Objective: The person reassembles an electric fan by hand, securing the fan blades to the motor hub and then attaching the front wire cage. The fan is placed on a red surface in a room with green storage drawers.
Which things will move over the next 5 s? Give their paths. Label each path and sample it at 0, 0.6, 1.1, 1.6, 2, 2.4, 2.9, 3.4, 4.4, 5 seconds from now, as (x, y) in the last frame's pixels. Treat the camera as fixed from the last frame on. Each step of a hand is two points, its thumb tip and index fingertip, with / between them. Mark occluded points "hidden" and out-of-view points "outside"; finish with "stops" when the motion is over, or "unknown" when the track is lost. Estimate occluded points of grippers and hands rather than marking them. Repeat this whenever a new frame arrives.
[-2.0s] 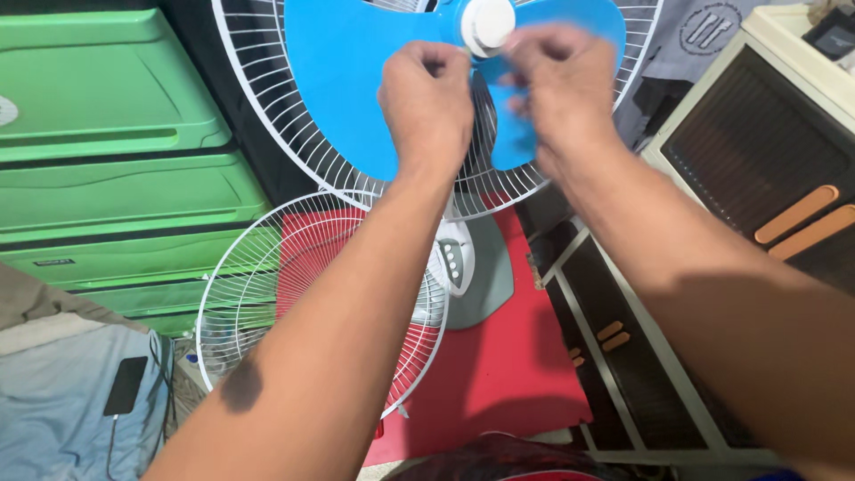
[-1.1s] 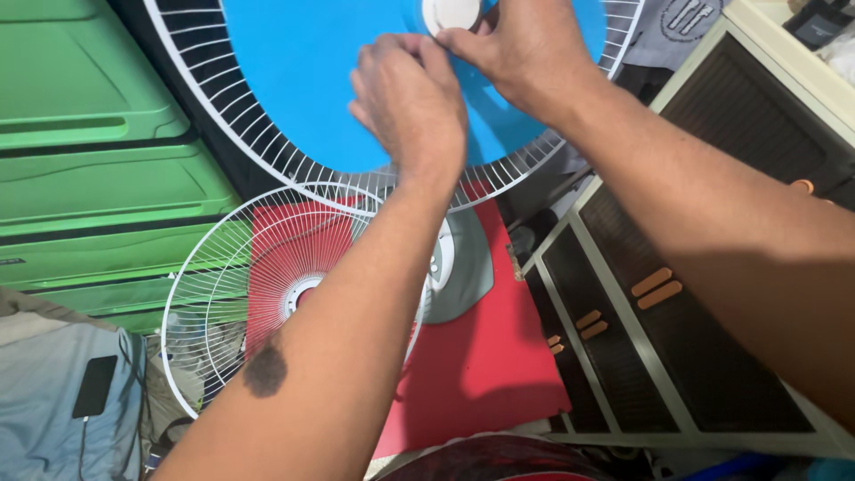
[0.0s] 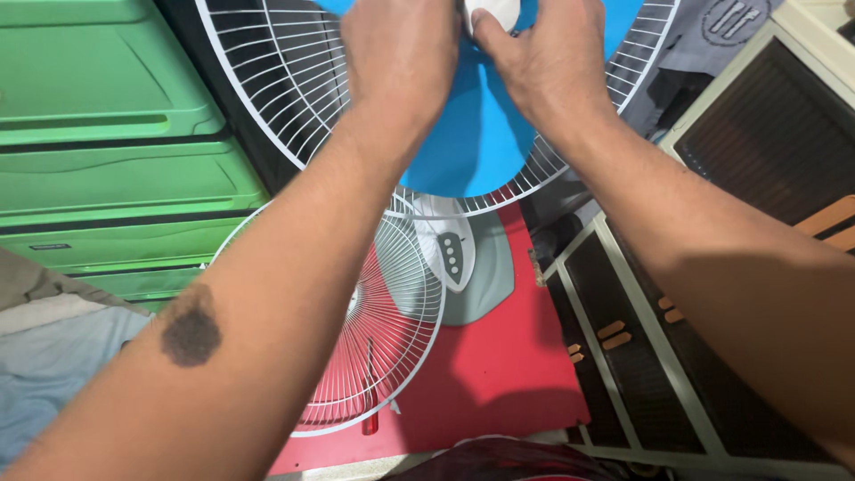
blue three-blade fan propeller: (478, 13) (480, 3) (484, 1) outside outside outside (482, 7) (484, 5) (487, 1) outside
white round blade cap: (493, 11) (493, 1) (501, 6) (503, 8) (504, 0) outside (496, 8) outside stops
left hand: (444, 11)/(441, 2) (460, 22)/outside unknown
right hand: (486, 21)/outside (488, 29)/outside (501, 35)/outside (502, 37)/outside (500, 4)/outside (486, 7)/outside (498, 41)/outside (492, 9)/outside (489, 18)/outside (490, 24)/outside

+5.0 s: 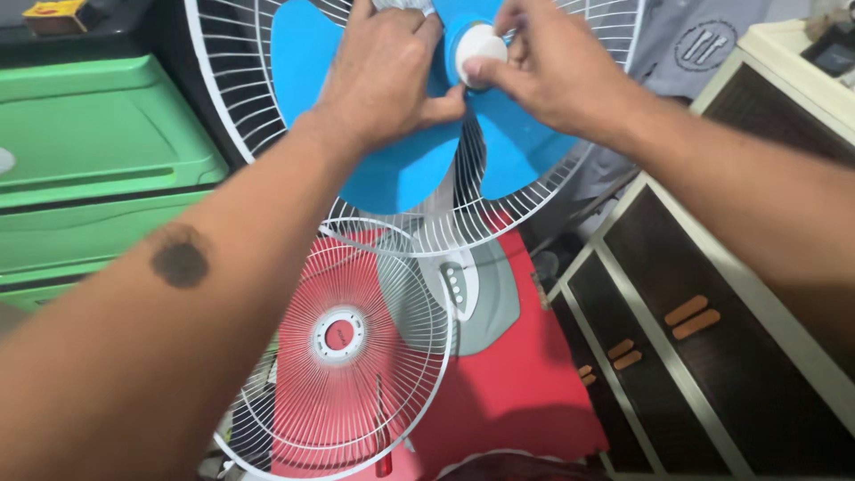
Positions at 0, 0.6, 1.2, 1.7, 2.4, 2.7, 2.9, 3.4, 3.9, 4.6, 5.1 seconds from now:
left hand: (458, 95)/(427, 43) (460, 91)/(426, 45) (469, 93)/(431, 52) (465, 101)/(433, 47) (461, 99)/(432, 31) (438, 99)/(409, 44) (419, 95)/(377, 72) (459, 57)/(426, 72) (452, 61)/(426, 76) (367, 12)/outside (134, 6)/(91, 15)
right hand: (470, 73)/(502, 29) (458, 65)/(500, 36) (463, 63)/(502, 12) (467, 75)/(491, 29) (469, 71)/(507, 21) (470, 82)/(504, 24) (467, 77)/(503, 26) (463, 74)/(497, 23) (466, 74)/(493, 23) (468, 59)/(507, 56) (576, 78)/(591, 30)

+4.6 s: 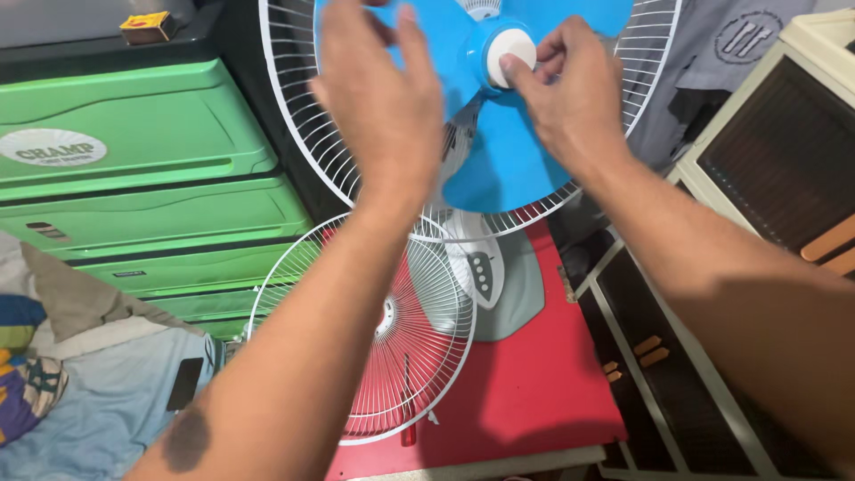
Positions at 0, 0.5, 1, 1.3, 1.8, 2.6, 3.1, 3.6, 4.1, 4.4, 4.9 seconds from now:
left hand: (410, 23)/(380, 13) (221, 27)/(188, 36) (251, 19)/(242, 28) (278, 29)/(280, 30) (327, 11)/(315, 27) (441, 44)/(455, 63) (447, 66)/(462, 76) (442, 83)/(459, 87) (328, 79)/(322, 94) (292, 56)/(285, 42) (292, 69)/(304, 58)
right hand: (503, 60)/(540, 56) (609, 75)/(625, 28) (532, 64)/(553, 69) (511, 68)/(550, 45) (510, 68)/(551, 42) (495, 79)/(530, 40) (504, 75)/(521, 24) (497, 78)/(513, 33) (516, 42)/(549, 64) (512, 41)/(542, 44) (675, 185)/(669, 171)

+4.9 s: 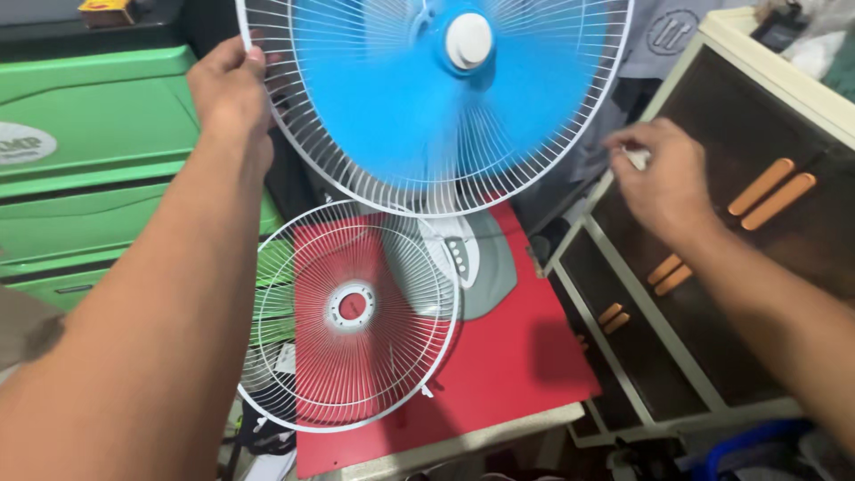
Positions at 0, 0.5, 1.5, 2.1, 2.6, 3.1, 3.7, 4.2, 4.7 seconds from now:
blue three-blade fan propeller: (462, 44) (462, 44) (462, 44) (462, 44) (448, 43) stops
white round blade cap: (469, 40) (469, 40) (469, 40) (469, 40) (456, 40) (449, 35) (445, 40) (455, 37) (454, 41)
left hand: (253, 50)/(265, 42) (243, 61)/(251, 50) (214, 48)/(271, 77) (256, 51)/(272, 72) (269, 29)/(270, 57) (391, 18)/(400, 36) (387, 18)/(404, 40) (398, 70)/(402, 71) (370, 20)/(369, 50)
right hand: (607, 151)/(602, 139) (622, 128)/(620, 125) (557, 87)/(563, 80) (549, 101)/(559, 89) (469, 54)/(498, 21) (433, 55)/(470, 19) (435, 68)/(453, 7) (443, 53)/(487, 39) (451, 63)/(479, 25)

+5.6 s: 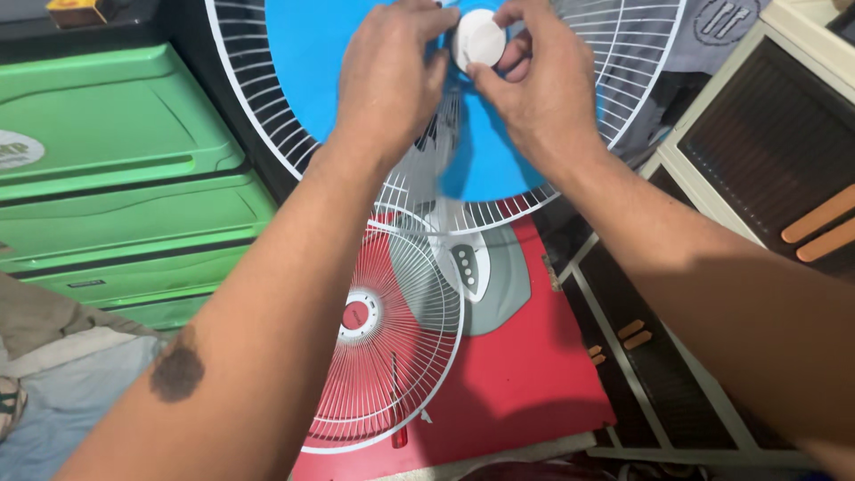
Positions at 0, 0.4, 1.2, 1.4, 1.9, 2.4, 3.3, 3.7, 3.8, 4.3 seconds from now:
blue three-blade fan propeller: (465, 43) (472, 45) (478, 31) (481, 40) (471, 43) (479, 91) stops
white round blade cap: (478, 40) (487, 39) (491, 28) (492, 38) (485, 39) (492, 42) stops
white wire front fan cage: (355, 315) (355, 315) (355, 315) (355, 315) (355, 315) (355, 315) (347, 329) (364, 319) (365, 323) (306, 347)
left hand: (445, 50)/(455, 13) (434, 32)/(411, 14) (460, 42)/(440, 23) (461, 50)/(441, 36) (442, 65)/(419, 32) (396, 86)/(369, 50) (243, 347)/(239, 362) (238, 424)/(193, 396) (242, 429)/(197, 404) (95, 412)/(131, 396)
right hand: (475, 66)/(498, 22) (469, 51)/(509, 28) (479, 57)/(512, 22) (479, 65)/(513, 26) (489, 73)/(510, 19) (499, 115)/(516, 63) (463, 302)/(475, 306) (460, 339)/(454, 338) (462, 340)/(455, 337) (459, 345)/(448, 351)

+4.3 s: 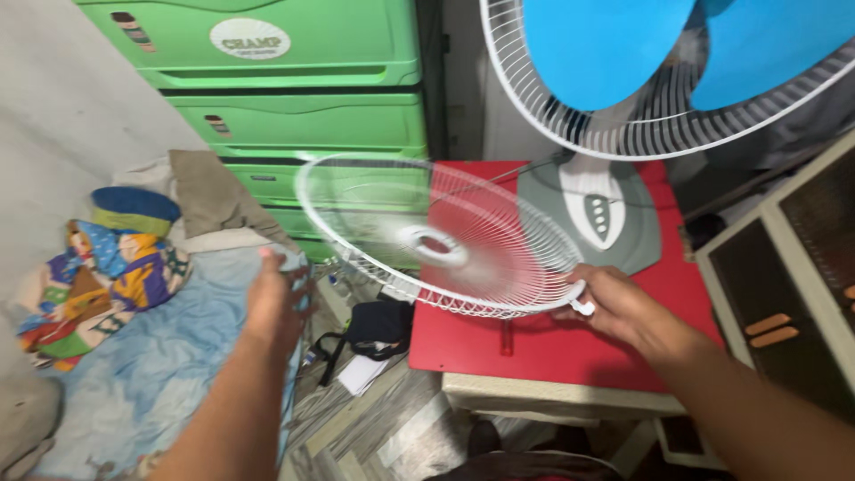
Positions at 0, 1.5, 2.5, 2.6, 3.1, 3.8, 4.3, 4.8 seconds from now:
white wire front fan cage: (434, 243) (508, 117) (609, 203) (605, 196) (660, 76) (711, 75) (701, 59) outside
left hand: (274, 252)/(288, 256) (305, 101)/(339, 91) outside outside (364, 108)/(402, 123) (495, 57)/(469, 68) (512, 24)/(481, 24) outside
right hand: (569, 273)/(555, 278) (768, 145)/(716, 147) outside/(824, 22) outside/(833, 32) outside outside outside outside

